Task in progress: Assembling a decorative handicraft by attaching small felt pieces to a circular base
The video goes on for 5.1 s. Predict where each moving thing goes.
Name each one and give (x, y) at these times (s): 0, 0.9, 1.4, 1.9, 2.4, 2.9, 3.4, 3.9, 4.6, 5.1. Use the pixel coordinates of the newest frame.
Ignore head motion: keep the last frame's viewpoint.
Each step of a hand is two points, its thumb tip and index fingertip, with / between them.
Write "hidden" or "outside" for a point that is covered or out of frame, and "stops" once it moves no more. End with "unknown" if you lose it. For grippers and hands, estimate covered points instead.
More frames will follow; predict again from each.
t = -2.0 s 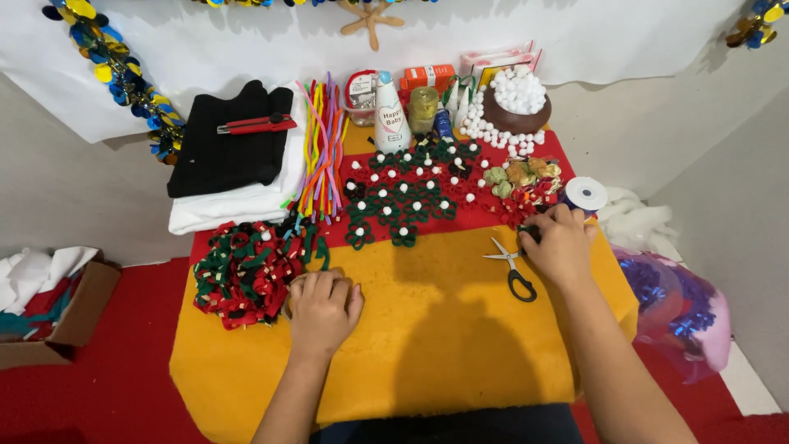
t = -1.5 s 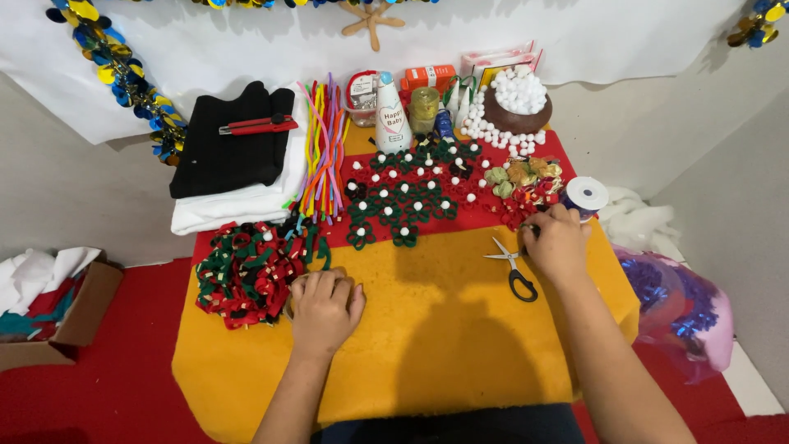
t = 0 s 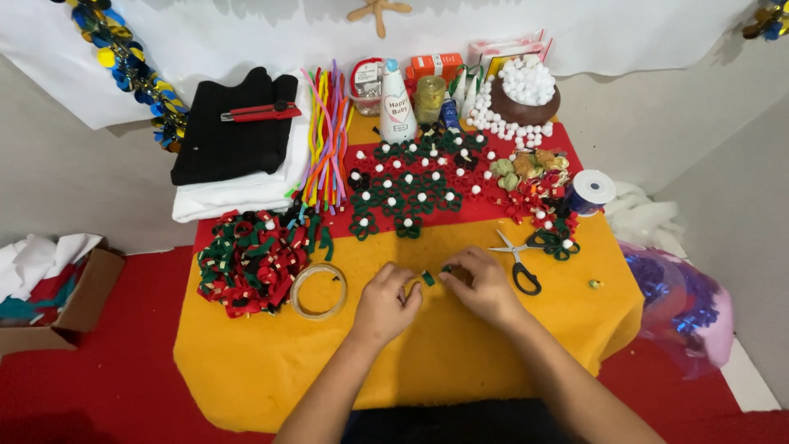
left hand: (416, 285)/(413, 276) (432, 285)/(421, 272) (434, 296)/(417, 267) (424, 290)/(417, 277) (427, 294)/(418, 275) (423, 291)/(418, 277) (427, 292)/(417, 278) (423, 293)/(414, 269) (417, 289)/(410, 279) (411, 281)/(408, 277)
right hand: (443, 277)/(444, 267) (457, 274)/(455, 272) (456, 267)/(457, 261) (433, 289)/(430, 275) (429, 281)/(430, 282) (425, 286)/(432, 277) (424, 283)/(428, 277) (425, 281)/(431, 276) (421, 279)/(427, 276) (422, 275)/(428, 275)

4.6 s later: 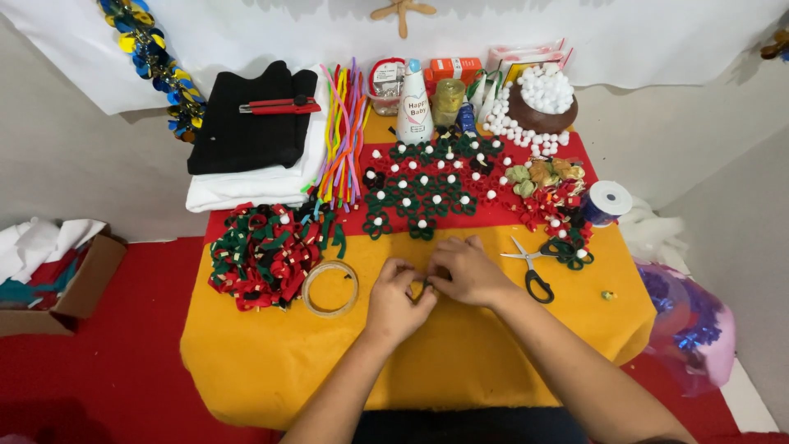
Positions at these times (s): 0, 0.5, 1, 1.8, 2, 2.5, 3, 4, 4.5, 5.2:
left hand: (428, 290)/(421, 281) (421, 283)/(418, 278) (418, 288)/(418, 274) (429, 295)/(421, 277) (432, 295)/(425, 278) (429, 292)/(425, 279) (442, 297)/(424, 276) (411, 286)/(417, 282) (420, 289)/(425, 283) (428, 283)/(421, 286)
right hand: (432, 281)/(438, 278) (434, 277)/(439, 277) (441, 278)/(444, 276) (437, 283)/(444, 279) (437, 282)/(444, 282) (436, 282)/(444, 280) (441, 276)/(443, 275) (447, 275)/(447, 276) (449, 272)/(448, 270) (468, 275)/(466, 274)

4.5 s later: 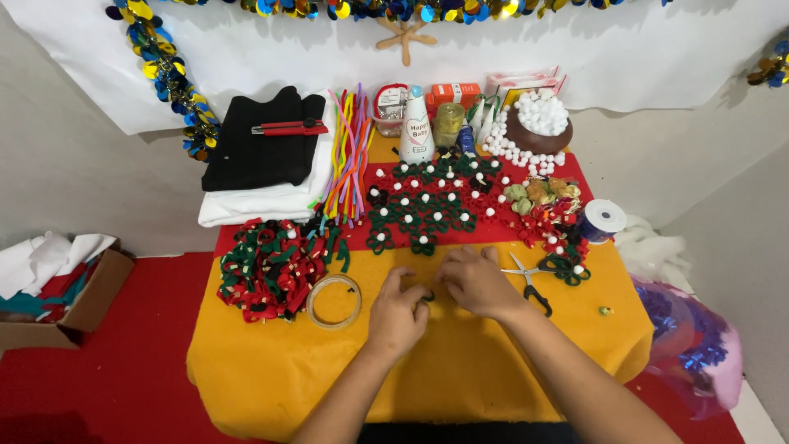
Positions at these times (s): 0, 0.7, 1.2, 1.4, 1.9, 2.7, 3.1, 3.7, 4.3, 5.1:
small green felt loop: hidden (455, 290) (449, 294) (448, 297) (456, 292) (448, 298) stops
left hand: (421, 303)/(425, 298) (428, 297)/(422, 300) (428, 306)/(424, 299) (428, 304)/(424, 298) (429, 305)/(426, 298) (431, 306)/(430, 302) (430, 305)/(431, 302) (427, 310)/(425, 283) (427, 310)/(426, 281) (425, 310)/(428, 299)
right hand: (449, 287)/(448, 285) (467, 290)/(465, 289) (453, 300)/(459, 298) (448, 307)/(454, 299) (449, 300)/(451, 294) (445, 306)/(446, 297) (443, 305)/(442, 296) (455, 311)/(451, 289) (445, 315)/(441, 292) (445, 317)/(443, 288)

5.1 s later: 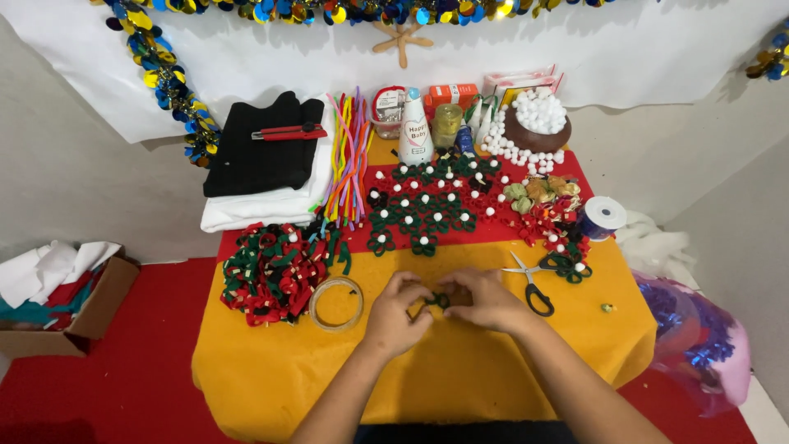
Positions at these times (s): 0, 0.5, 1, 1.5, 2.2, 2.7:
right hand: (447, 317)/(444, 288) (444, 315)/(447, 301) (447, 311)/(448, 302) (443, 304)/(446, 300) (443, 305)/(443, 300) (451, 300)/(449, 290)

